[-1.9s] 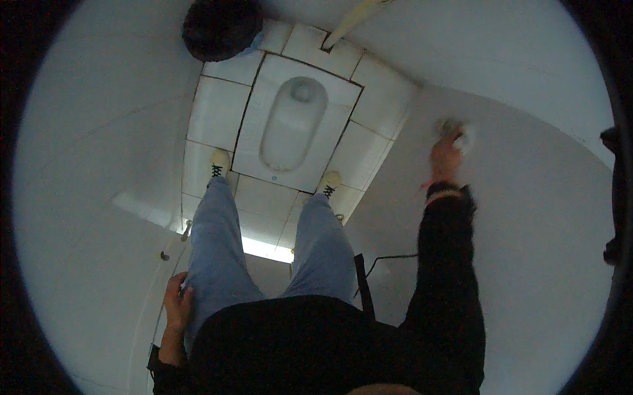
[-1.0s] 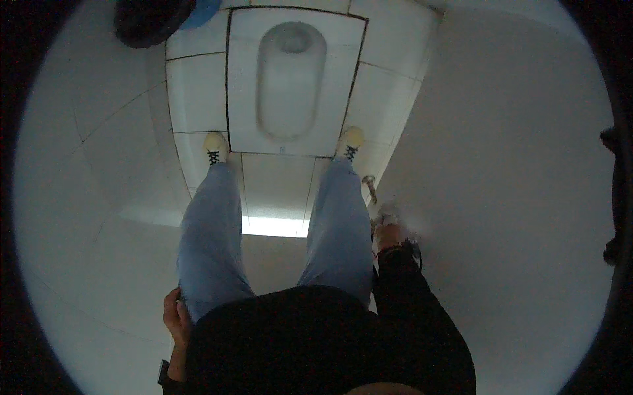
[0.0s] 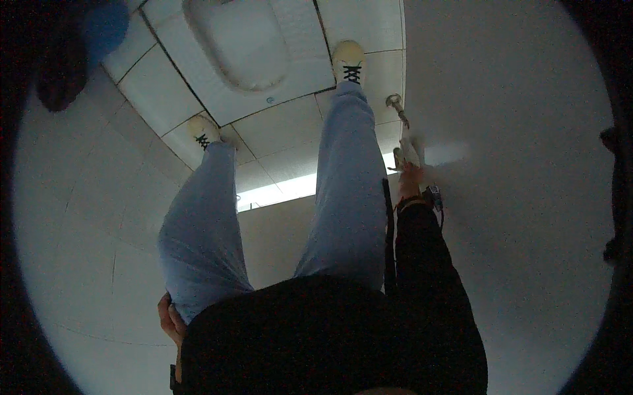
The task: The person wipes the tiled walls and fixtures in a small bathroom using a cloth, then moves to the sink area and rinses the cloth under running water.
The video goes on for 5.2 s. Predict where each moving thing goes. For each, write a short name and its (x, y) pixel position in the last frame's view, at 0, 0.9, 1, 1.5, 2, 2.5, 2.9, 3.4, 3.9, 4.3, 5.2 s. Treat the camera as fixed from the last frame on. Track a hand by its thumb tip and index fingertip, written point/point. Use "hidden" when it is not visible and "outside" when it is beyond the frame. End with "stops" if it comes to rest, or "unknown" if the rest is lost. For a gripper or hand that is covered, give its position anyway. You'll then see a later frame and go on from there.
white cleaning cloth: (408, 154) hidden hidden (502, 230) hidden hidden hidden hidden hidden hidden hidden
left hand: (169, 307)/(169, 292) (164, 285)/(165, 273) (163, 285)/(165, 273) (165, 273)/(165, 261) (151, 275)/(148, 258) unknown
right hand: (403, 165)/(406, 160) (561, 67)/(561, 23) (546, 93)/(547, 49) (480, 254)/(491, 229) unknown

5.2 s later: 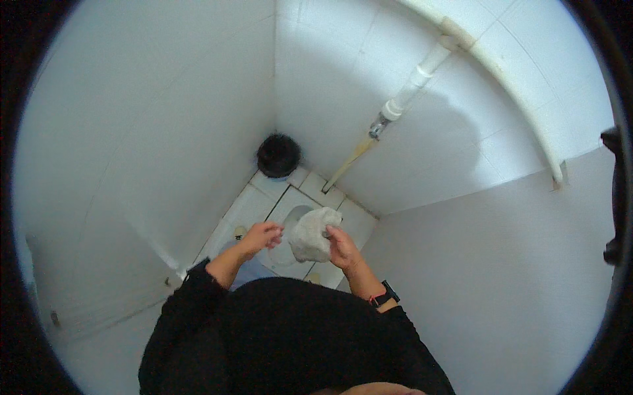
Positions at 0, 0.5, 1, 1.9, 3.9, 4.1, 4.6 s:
white cleaning cloth: (313, 234) (486, 130) (513, 152) (386, 115) (297, 161) (300, 170) (291, 198)
left hand: (277, 232)/(281, 232) (245, 253)/(244, 246) (248, 250)/(246, 244) (257, 263)/(255, 260) (261, 302)/(260, 301) (255, 296)/(252, 295) (281, 288)/(285, 283)
right hand: (333, 226)/(321, 222) (489, 134)/(490, 129) (520, 150)/(528, 155) (406, 103)/(409, 101) (304, 152)/(295, 153) (307, 157)/(294, 159) (303, 190)/(293, 190)

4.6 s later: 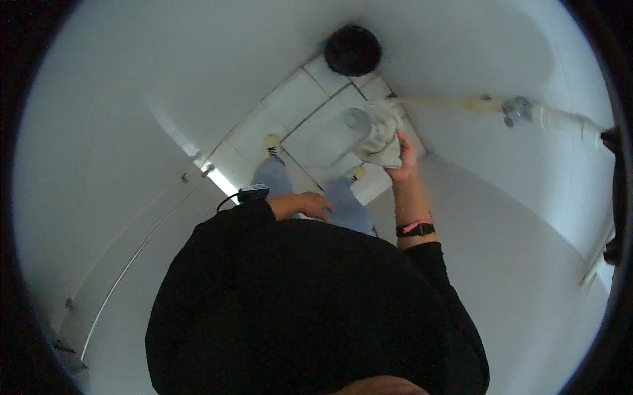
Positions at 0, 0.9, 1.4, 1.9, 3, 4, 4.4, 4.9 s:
white cleaning cloth: (383, 133) (407, 179) (394, 164) (431, 146) (503, 134) (487, 189) (472, 125) (448, 158)
left hand: (327, 224)/(329, 214) (352, 223)/(353, 223) (217, 154)/(216, 155) (234, 147)/(235, 147) (319, 97)/(321, 87) (315, 90)/(316, 83) (315, 94)/(316, 86) (309, 94)/(310, 88)
right hand: (402, 132)/(387, 122) (419, 179)/(412, 170) (403, 164)/(398, 161) (443, 149)/(440, 145) (496, 116)/(507, 117) (495, 175)/(500, 183) (461, 120)/(469, 125) (449, 146)/(455, 154)

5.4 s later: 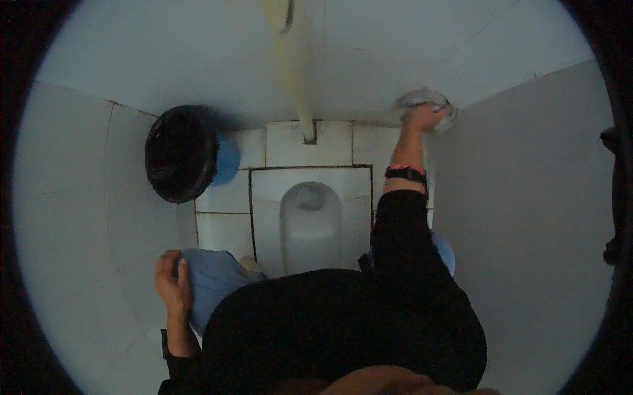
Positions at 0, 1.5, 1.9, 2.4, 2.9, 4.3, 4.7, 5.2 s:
white cleaning cloth: (427, 105) (326, 183) (418, 142) (422, 115) (205, 167) (252, 157) (286, 150) (291, 157)
blue waste bin with black liner: (188, 154) (252, 192) (367, 153) (409, 138) stops
left hand: (182, 262)/(178, 254) (204, 211)/(208, 199) (192, 209)/(189, 190) (183, 228)/(182, 217) (198, 161)/(209, 147) (219, 174)/(223, 159) (231, 350)/(228, 348) (125, 210)/(137, 210)
right hand: (429, 94)/(442, 97) (317, 183)/(316, 179) (407, 135)/(408, 133) (423, 98)/(418, 102) (219, 165)/(204, 145) (265, 125)/(248, 130) (302, 116)/(279, 123) (310, 121)/(278, 129)

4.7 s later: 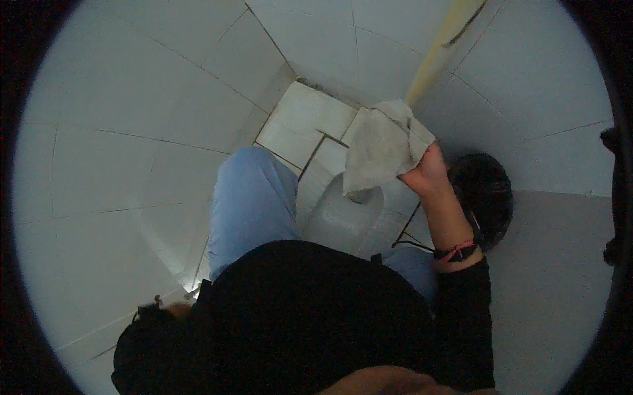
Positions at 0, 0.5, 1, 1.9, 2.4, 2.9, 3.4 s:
white cleaning cloth: (384, 146) (392, 157) (347, 86) outside hidden hidden outside
left hand: (203, 289)/(200, 285) (192, 107)/(205, 114) (324, 50)/(342, 49) outside unknown
right hand: (416, 127)/(392, 119) (427, 137)/(396, 125) (476, 125)/(477, 110) unknown

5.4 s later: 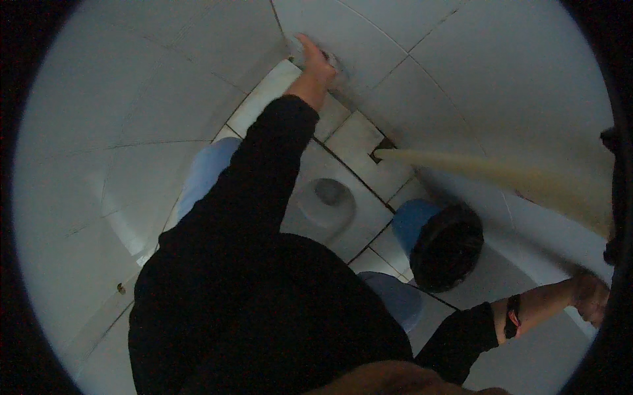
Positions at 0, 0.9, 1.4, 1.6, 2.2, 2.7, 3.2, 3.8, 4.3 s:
white cleaning cloth: (324, 61) (412, 104) (355, 169) (338, 174) (442, 152) (421, 169) (276, 136) (267, 62) (269, 59)
left hand: (297, 34)/(324, 39) (394, 70)/(419, 79) (353, 142)/(369, 143) (354, 173)/(352, 165) (308, 118)/(317, 116) (264, 121)/(286, 111) (279, 129)/(287, 112) (256, 86)/(264, 76) (258, 69)/(264, 58)

